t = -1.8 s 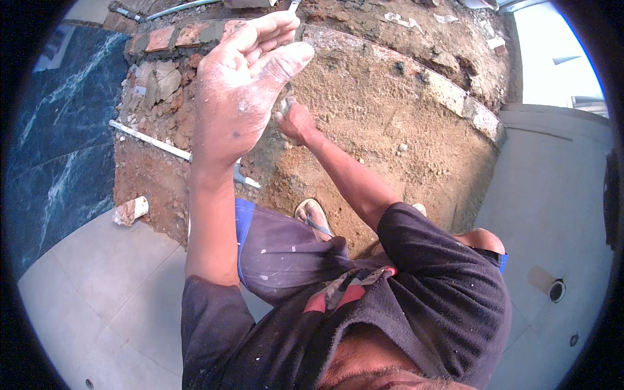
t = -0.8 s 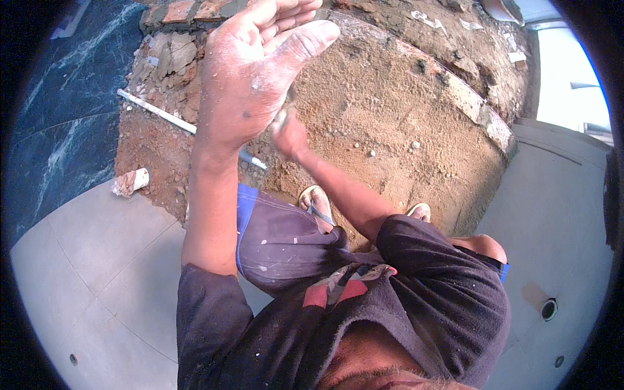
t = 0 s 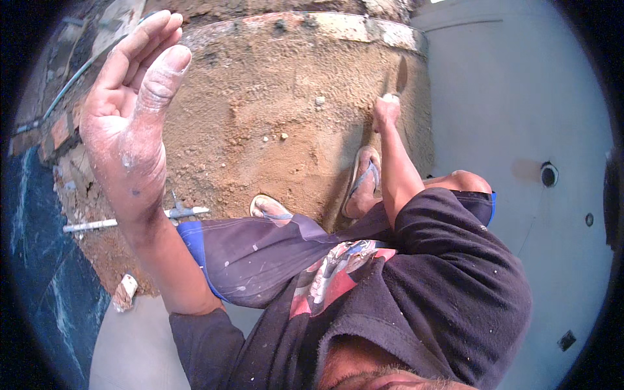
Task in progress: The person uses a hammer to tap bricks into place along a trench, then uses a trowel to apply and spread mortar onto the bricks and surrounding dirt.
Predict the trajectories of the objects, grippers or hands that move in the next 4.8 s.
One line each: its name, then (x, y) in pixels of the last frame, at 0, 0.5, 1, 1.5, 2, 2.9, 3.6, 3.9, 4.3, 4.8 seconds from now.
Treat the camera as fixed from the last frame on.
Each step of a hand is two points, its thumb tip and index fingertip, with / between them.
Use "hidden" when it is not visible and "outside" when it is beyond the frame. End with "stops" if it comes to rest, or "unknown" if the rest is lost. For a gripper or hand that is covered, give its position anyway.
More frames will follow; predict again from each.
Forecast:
metal masonry trowel: (400, 80) (320, 127) (264, 153) (230, 120) (341, 160) (320, 186) (220, 173) (254, 199) (260, 185) (180, 166)
left hand: (167, 51)/(167, 18) outside (172, 30)/outside (131, 53)/(131, 39) (104, 307)/(84, 283) outside/(216, 377) (227, 388)/(191, 378) (220, 386)/(181, 376) (226, 387)/(187, 379) (230, 380)/(175, 369)
right hand: (381, 99)/(385, 102) (311, 159)/(323, 152) (264, 189)/(274, 177) (263, 113)/(251, 104) (347, 135)/(340, 130) (321, 159)/(317, 161) (223, 149)/(220, 144) (242, 176)/(243, 167) (253, 156)/(244, 151) (189, 142)/(180, 136)

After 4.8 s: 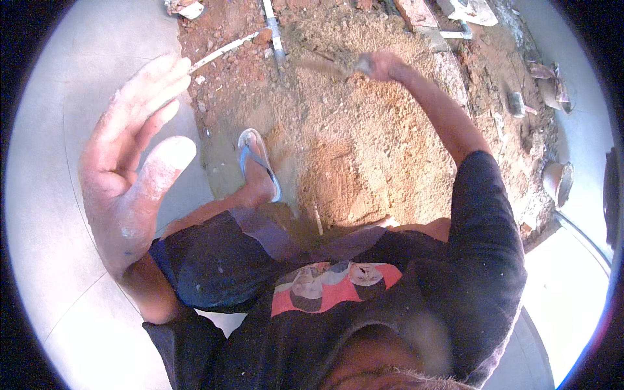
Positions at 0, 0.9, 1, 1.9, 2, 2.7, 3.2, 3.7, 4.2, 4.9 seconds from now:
metal masonry trowel: (331, 61) (389, 87) (407, 74) (350, 82) (362, 69) (313, 66) (321, 57) (331, 52) (389, 39) (351, 30)
left hand: (181, 142)/(157, 61) (361, 8)/outside (361, 4)/outside outside outside outside outside outside outside outside
right hand: (357, 70)/(361, 60) (413, 104)/(422, 103) (425, 88)/(433, 91) (327, 96)/(342, 100) (332, 81)/(346, 88) (303, 81)/(316, 78) (302, 75)/(312, 74) (331, 68)/(343, 64) (374, 53)/(379, 62) (347, 44)/(358, 52)

